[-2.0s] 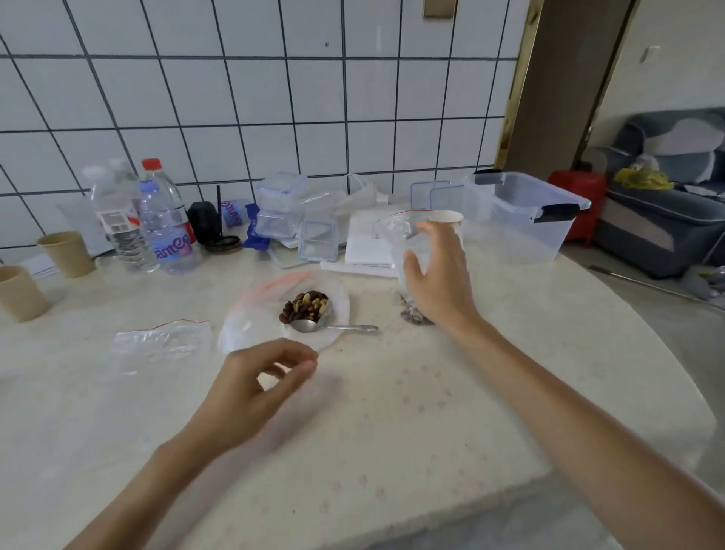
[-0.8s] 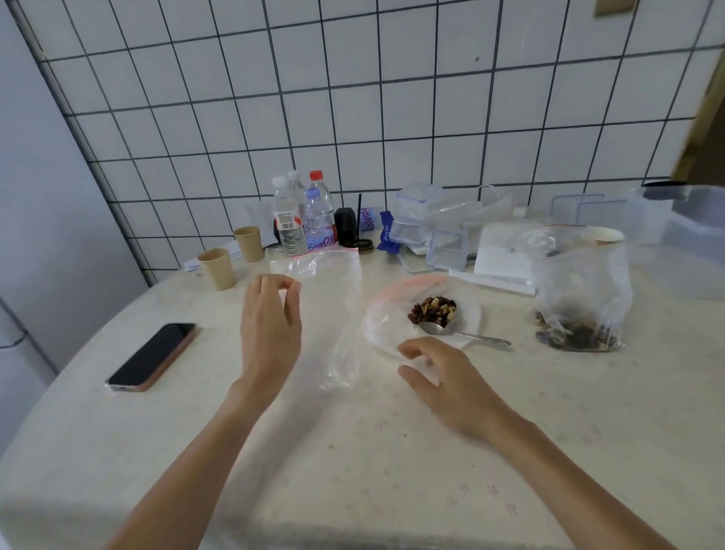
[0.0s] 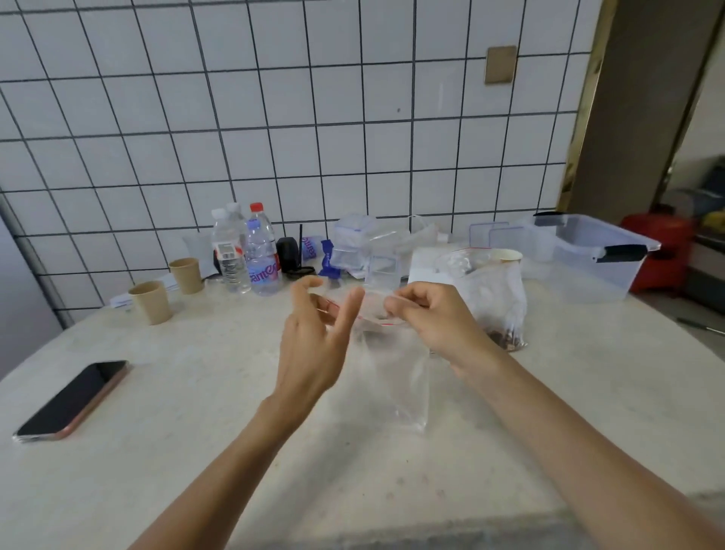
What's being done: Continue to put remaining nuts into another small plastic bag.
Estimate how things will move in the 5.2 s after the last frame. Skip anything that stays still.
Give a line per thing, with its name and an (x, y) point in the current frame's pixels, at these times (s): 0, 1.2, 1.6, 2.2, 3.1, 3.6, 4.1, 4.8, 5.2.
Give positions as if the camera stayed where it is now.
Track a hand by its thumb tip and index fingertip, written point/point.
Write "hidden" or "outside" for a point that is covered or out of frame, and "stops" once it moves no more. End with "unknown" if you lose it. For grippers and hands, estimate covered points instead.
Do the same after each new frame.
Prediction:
small clear zip bag with red seal: (387, 363) (391, 308) (393, 319) (391, 310) (395, 322) (394, 317) (395, 325) (395, 334) (396, 346)
left hand: (359, 291)/(330, 284) (361, 313)/(367, 309) (355, 314)/(371, 307) (355, 307)/(343, 312) (355, 316)/(362, 313) (364, 316)/(358, 324) (361, 329)/(368, 321) (367, 332)/(385, 317) (361, 334)/(351, 326)
right hand: (386, 300)/(385, 309) (426, 297)/(420, 298) (423, 309)/(421, 310) (423, 313)/(439, 309) (436, 311)/(447, 324) (426, 318)/(427, 327) (430, 328)/(427, 321) (414, 336)/(409, 335) (430, 341)/(436, 344)

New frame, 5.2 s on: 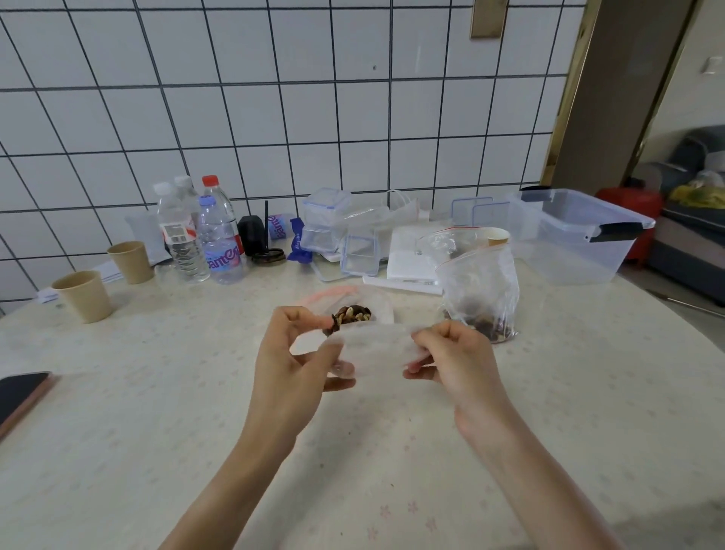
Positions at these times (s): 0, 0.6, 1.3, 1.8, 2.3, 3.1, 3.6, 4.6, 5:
small clear zip bag with red seal: (377, 349) (374, 390) (361, 433) (371, 424) stops
metal spoon: (371, 342) (371, 342) (371, 342) (371, 342) (368, 331) (379, 316) (373, 320) (382, 310) (412, 357)
left hand: (334, 338)/(322, 329) (379, 415)/(354, 362) (360, 456)/(347, 409) (315, 335)/(300, 338) (336, 309)/(303, 296) (327, 292)/(331, 300) (328, 295)/(334, 303) (322, 297)/(308, 272) (344, 351)/(338, 364)
right hand: (417, 341)/(423, 346) (396, 368)/(368, 371) (385, 420)/(373, 405) (391, 338)/(399, 335) (383, 327)/(385, 324) (389, 309)/(381, 315) (385, 317)/(372, 319) (416, 307)/(396, 308) (467, 345)/(441, 350)

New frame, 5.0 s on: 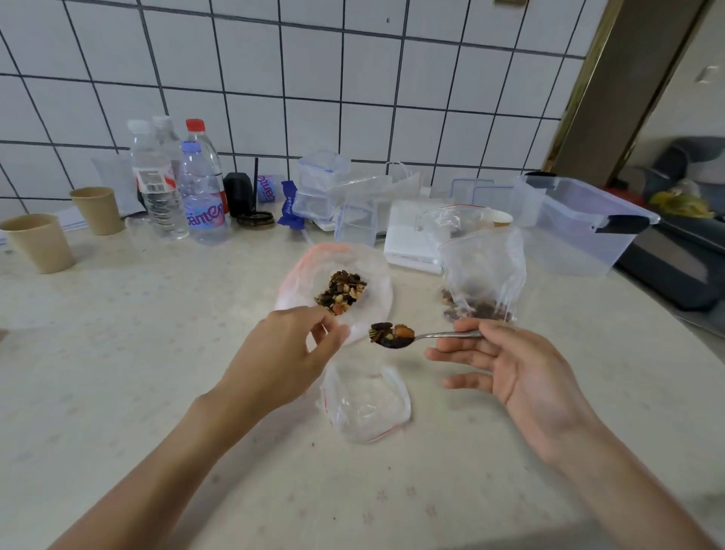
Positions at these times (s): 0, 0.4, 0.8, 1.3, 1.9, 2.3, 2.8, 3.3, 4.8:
small clear zip bag with red seal: (366, 401) (372, 407) (372, 390) (376, 392) (376, 392) (376, 392) (376, 392) (376, 392) (370, 381)
metal spoon: (428, 336) (431, 386) (411, 402) (421, 328) (375, 297) (368, 300) (363, 302) (370, 294) (429, 381)
left hand: (345, 324)/(337, 338) (362, 361)/(358, 374) (361, 346)/(363, 350) (354, 326)/(353, 324) (321, 297)/(283, 298) (301, 315)/(297, 290) (302, 308)/(302, 287) (297, 286)/(270, 264) (346, 344)/(351, 352)
right hand: (481, 326)/(452, 330) (469, 370)/(444, 379) (442, 414)/(419, 406) (466, 316)/(442, 324) (386, 284)/(372, 297) (394, 286)/(379, 298) (376, 293)/(366, 298) (392, 287)/(378, 291) (454, 387)/(437, 386)

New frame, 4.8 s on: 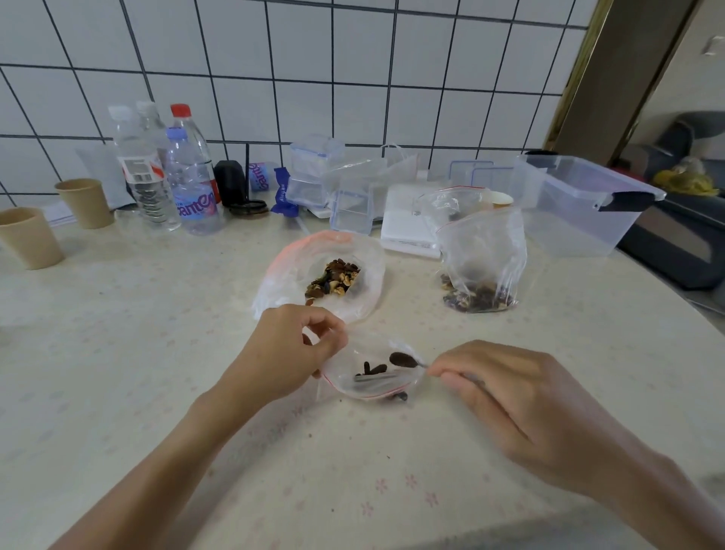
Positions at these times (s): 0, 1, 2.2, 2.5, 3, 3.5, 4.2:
small clear zip bag with red seal: (368, 369) (362, 354) stops
metal spoon: (426, 366) (345, 290) (342, 287) (346, 282) (355, 282) (363, 279) (407, 315)
left hand: (342, 331)/(347, 339) (294, 289)/(286, 304) (286, 294)/(285, 295) (285, 290)/(282, 295) (275, 271)/(276, 285) (277, 265)/(254, 263) (331, 311)/(313, 346)
right hand: (453, 372)/(435, 372) (364, 265)/(353, 283) (362, 270)/(352, 286) (362, 269)/(354, 279) (367, 275)/(358, 278) (380, 273)/(368, 277) (452, 289)/(432, 303)

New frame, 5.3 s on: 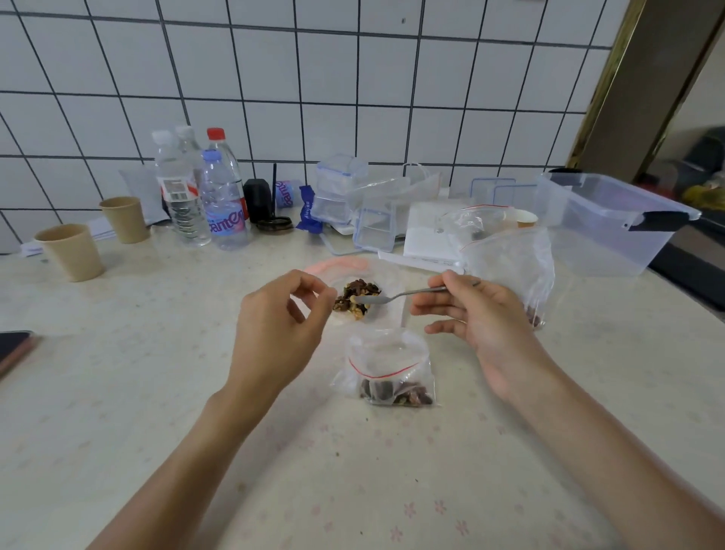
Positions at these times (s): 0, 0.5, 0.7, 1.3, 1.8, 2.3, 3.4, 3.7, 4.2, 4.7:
small clear zip bag with red seal: (390, 370) (390, 370) (390, 370) (390, 370) (390, 370) (390, 370) (401, 382) (400, 381) (395, 374) (395, 374)
metal spoon: (408, 293) (384, 304) (395, 298) (385, 304) (386, 300) (416, 294) (449, 369) (459, 345) (411, 288) (389, 287)
left hand: (330, 289)/(326, 296) (315, 298)/(294, 285) (313, 297)/(306, 281) (302, 290)/(306, 278) (300, 286)/(293, 268) (325, 283)/(317, 264) (362, 362)/(382, 344) (376, 350)/(375, 343) (304, 269)/(301, 270) (336, 299)/(307, 264)
right hand: (447, 274)/(429, 287) (398, 284)/(389, 303) (408, 281)/(397, 299) (395, 294)/(384, 301) (401, 292)/(389, 297) (453, 280)/(435, 289) (469, 368)/(452, 375) (494, 330)/(471, 341) (441, 267)/(425, 282) (401, 267)/(392, 283)

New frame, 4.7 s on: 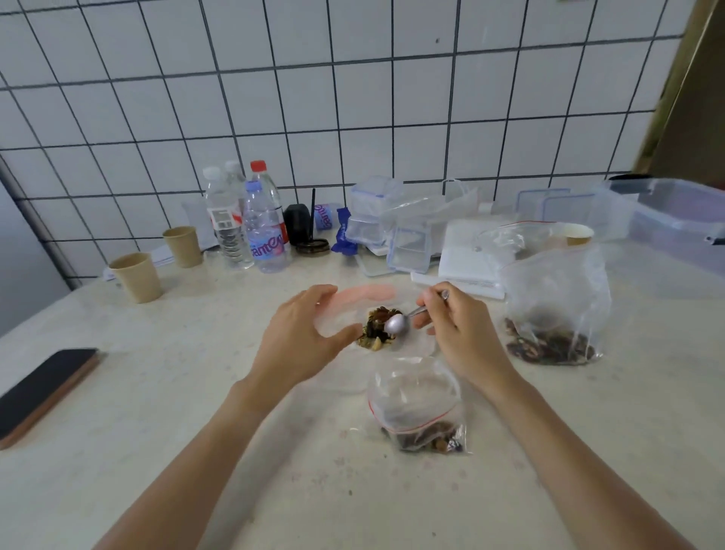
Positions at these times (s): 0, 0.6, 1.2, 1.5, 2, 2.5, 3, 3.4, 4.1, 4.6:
metal spoon: (415, 312) (416, 320) (416, 325) (420, 320) (436, 312) (434, 348) (433, 327) (417, 322) (414, 327) (407, 331)
left hand: (360, 324)/(333, 288) (355, 300)/(348, 312) (355, 300)/(350, 301) (353, 307)/(345, 281) (364, 325)/(351, 334) (378, 366)/(381, 382) (366, 376)/(365, 394) (349, 298)/(316, 308) (354, 355)/(342, 325) (346, 345)/(345, 302)
right hand: (427, 292)/(418, 308) (424, 301)/(418, 315) (433, 311)/(421, 321) (444, 306)/(427, 317) (471, 280)/(450, 302) (443, 284)/(438, 328) (467, 265)/(452, 302) (450, 282)/(434, 311) (423, 303)/(416, 325) (419, 315)/(405, 329)

